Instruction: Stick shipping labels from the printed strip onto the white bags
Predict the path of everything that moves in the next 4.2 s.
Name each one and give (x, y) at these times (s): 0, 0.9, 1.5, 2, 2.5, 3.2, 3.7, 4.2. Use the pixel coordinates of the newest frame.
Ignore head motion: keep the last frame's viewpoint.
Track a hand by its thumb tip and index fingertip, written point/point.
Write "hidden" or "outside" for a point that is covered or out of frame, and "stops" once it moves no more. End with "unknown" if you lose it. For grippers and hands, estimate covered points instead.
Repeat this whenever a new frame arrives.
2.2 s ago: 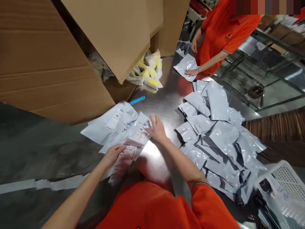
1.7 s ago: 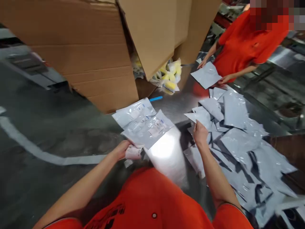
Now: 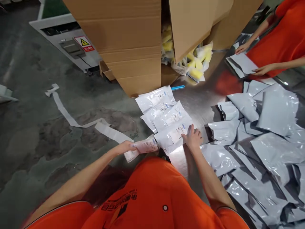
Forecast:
strip of printed shipping labels: (142, 148) (158, 125) (148, 153) (154, 159) (141, 146) (166, 135) (155, 148) (155, 155)
white plastic mailer bag: (174, 135) (163, 120) stops
white plastic mailer bag: (224, 131) (227, 123) (176, 136) (176, 136) (177, 132) (171, 124) stops
white plastic mailer bag: (219, 159) (219, 159) (219, 159) (219, 159) (219, 159) (221, 158) (186, 136) (184, 134)
left hand: (137, 144)/(136, 146) (160, 128)/(159, 129) (144, 158)/(149, 154) (160, 154)/(157, 153) (137, 150)/(137, 151) (169, 134)/(167, 136) (152, 158)/(156, 157) (152, 156)/(155, 143)
right hand: (182, 133)/(191, 126) (216, 133)/(217, 124) (159, 144)/(160, 142) (169, 148)/(168, 151) (180, 132)/(194, 125) (204, 155)/(208, 146) (174, 135)/(171, 130) (164, 146)/(163, 149)

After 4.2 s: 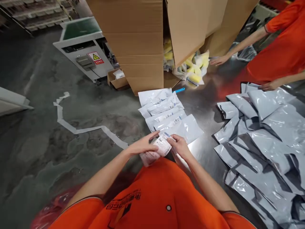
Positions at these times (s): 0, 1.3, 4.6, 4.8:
strip of printed shipping labels: (160, 147) (165, 146) (154, 136) (151, 144)
left hand: (158, 148)/(160, 137) (169, 140)/(163, 143) (152, 141)/(154, 145) (150, 147)/(151, 151)
right hand: (168, 139)/(167, 142) (169, 142)/(169, 145) (180, 135)/(176, 132) unknown

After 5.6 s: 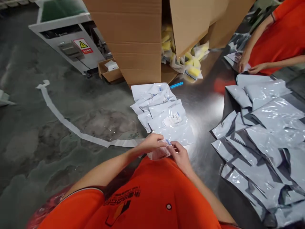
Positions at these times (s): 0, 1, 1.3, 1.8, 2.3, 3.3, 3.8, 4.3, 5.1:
strip of printed shipping labels: (160, 151) (168, 132) (176, 126) (185, 133) (178, 137) (161, 147) (154, 146) (171, 144) (152, 134)
white plastic mailer bag: (180, 135) (196, 131) (198, 128) (200, 125) (171, 124) hidden hidden hidden hidden
white plastic mailer bag: hidden hidden hidden hidden (276, 134) (180, 124) (174, 128) (178, 124) hidden
white plastic mailer bag: hidden hidden hidden hidden hidden hidden hidden (242, 135) (186, 126)
left hand: (167, 144)/(160, 146) (169, 136)/(167, 138) (178, 128)/(177, 130) (188, 125)/(186, 128) unknown
right hand: (168, 147)/(167, 149) (193, 137)/(210, 132) (197, 129)/(204, 125) (196, 130)/(201, 125) (250, 135)/(255, 129) (171, 140)/(170, 142) (181, 124)/(183, 121) (225, 134)/(236, 127) (171, 136)/(168, 131)

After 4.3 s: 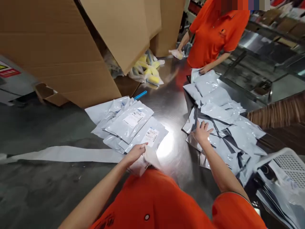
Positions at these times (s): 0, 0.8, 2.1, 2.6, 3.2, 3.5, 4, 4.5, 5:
strip of printed shipping labels: (145, 160) (119, 161) (115, 172) (128, 156) (116, 162) (120, 176) (134, 179) (129, 173) (127, 168)
white plastic mailer bag: (203, 126) (156, 136) (130, 136) (130, 136) (145, 132) (142, 132) stops
white plastic mailer bag: hidden (147, 160) (162, 156) (162, 156) (162, 156) (162, 156) (162, 156) (167, 153) (164, 149)
left hand: (148, 151)/(149, 149) (117, 165)/(120, 167) (116, 167)/(117, 156) (118, 168)/(118, 163) (110, 166)/(112, 169) (112, 179)/(114, 159) (138, 169)/(132, 171) (126, 175)/(127, 179) (116, 169)/(127, 165)
right hand: (191, 130)/(197, 121) (143, 152)/(140, 147) (121, 159)/(125, 163) (150, 128)/(151, 129) (136, 137)/(138, 128) (126, 154)/(131, 151) (139, 170)/(141, 169) (174, 143)/(175, 140) (154, 153)/(159, 142)

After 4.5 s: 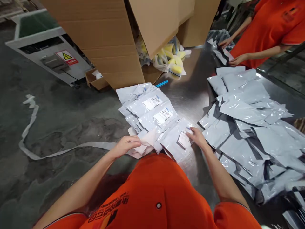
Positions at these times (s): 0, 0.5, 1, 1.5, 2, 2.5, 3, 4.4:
strip of printed shipping labels: (143, 144) (143, 136) (106, 126) (122, 147) (140, 148) (147, 137) (142, 139) (155, 123)
white plastic mailer bag: hidden hidden hidden hidden hidden (218, 99) (155, 113) (159, 112)
left hand: (141, 144)/(141, 148) (134, 133)/(143, 133) (82, 107)/(94, 99) (122, 146)/(127, 142) (144, 139)/(140, 144) (150, 133)/(145, 136) (142, 134)/(137, 139) (155, 121)/(154, 125)
right hand: (188, 132)/(189, 130) (167, 138)/(173, 130) (121, 143)/(119, 135) (129, 132)/(134, 121) (148, 136)/(147, 137) (219, 106)/(217, 100) (149, 128)/(145, 125) (169, 118)/(168, 111)

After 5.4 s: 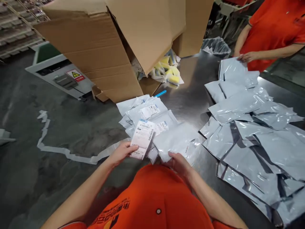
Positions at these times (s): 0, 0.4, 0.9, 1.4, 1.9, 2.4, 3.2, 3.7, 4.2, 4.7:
strip of printed shipping labels: (142, 139) (150, 156) (155, 162) (134, 159) (151, 146) (139, 142) (148, 155) (129, 145) (142, 138) (141, 136)
white plastic mailer bag: (199, 129) (180, 146) (180, 146) (177, 148) (176, 148) (165, 154) stops
white plastic mailer bag: hidden hidden hidden (211, 127) (211, 127) (178, 132) (166, 134) (168, 139) (167, 134) (166, 134)
white plastic mailer bag: (234, 106) (234, 106) (234, 106) (234, 106) (234, 106) (234, 106) (234, 106) (234, 106) (234, 106) (222, 101)
left hand: (141, 146)/(142, 147) (144, 164)/(147, 163) (160, 157)/(155, 155) (133, 162)/(135, 165) (148, 153)/(149, 158) (138, 146)/(141, 145) (153, 148)/(147, 151) (129, 150)/(130, 153) (140, 146)/(139, 152) (141, 140)/(136, 149)

